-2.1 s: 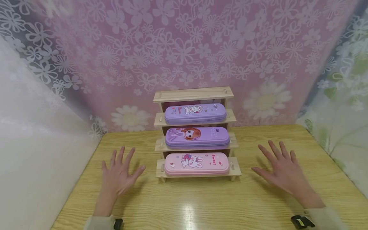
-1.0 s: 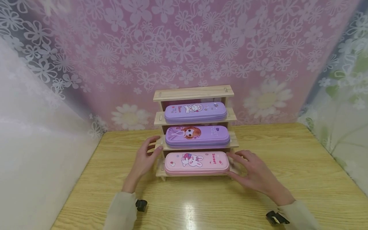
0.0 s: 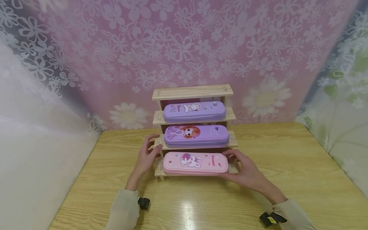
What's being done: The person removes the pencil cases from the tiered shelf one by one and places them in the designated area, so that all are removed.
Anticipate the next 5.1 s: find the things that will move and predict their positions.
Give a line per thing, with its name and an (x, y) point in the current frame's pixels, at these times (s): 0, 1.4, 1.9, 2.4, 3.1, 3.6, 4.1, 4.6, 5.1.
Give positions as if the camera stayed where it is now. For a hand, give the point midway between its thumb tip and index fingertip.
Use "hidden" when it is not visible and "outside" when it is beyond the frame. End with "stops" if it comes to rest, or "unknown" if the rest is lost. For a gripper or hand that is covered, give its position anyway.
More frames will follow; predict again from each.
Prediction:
pink bunny pencil case: (195, 163) (229, 160) (248, 160) (273, 159) (278, 146) (264, 141) (251, 144) (248, 146) (248, 148)
right hand: (226, 164) (253, 159) (274, 160) (301, 158) (303, 155) (285, 151) (267, 158) (263, 164) (258, 150)

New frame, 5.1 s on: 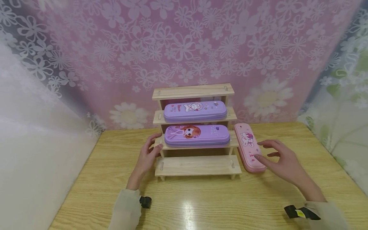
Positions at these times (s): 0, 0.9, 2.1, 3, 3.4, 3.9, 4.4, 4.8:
purple pencil case with girl picture: (197, 135) (197, 135) (213, 145) (268, 144) (284, 140) (288, 140) (280, 140) (275, 142)
right hand: (260, 150) (225, 137) (240, 148) (296, 151) (312, 151) (313, 148) (299, 148) (292, 156)

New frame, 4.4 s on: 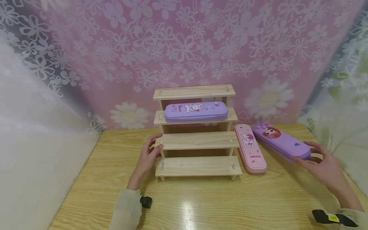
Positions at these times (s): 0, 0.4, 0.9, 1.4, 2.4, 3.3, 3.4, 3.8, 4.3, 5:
purple pencil case with girl picture: (281, 141) (276, 143) (271, 146) stops
lavender bunny pencil case: (196, 111) (196, 111) (196, 111) (196, 111) (196, 111) (194, 115) (195, 115) (196, 117) (207, 122) (241, 122)
right hand: (300, 149) (293, 157) (288, 160) (275, 140) (231, 116) (220, 116) (220, 116) (221, 122) (233, 129) (267, 135)

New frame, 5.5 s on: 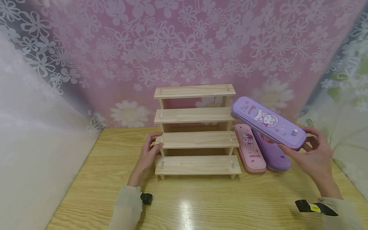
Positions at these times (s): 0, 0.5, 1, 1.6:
lavender bunny pencil case: (268, 123) (290, 129) (305, 136) (305, 144)
right hand: (294, 138) (313, 144) (325, 148) (322, 154)

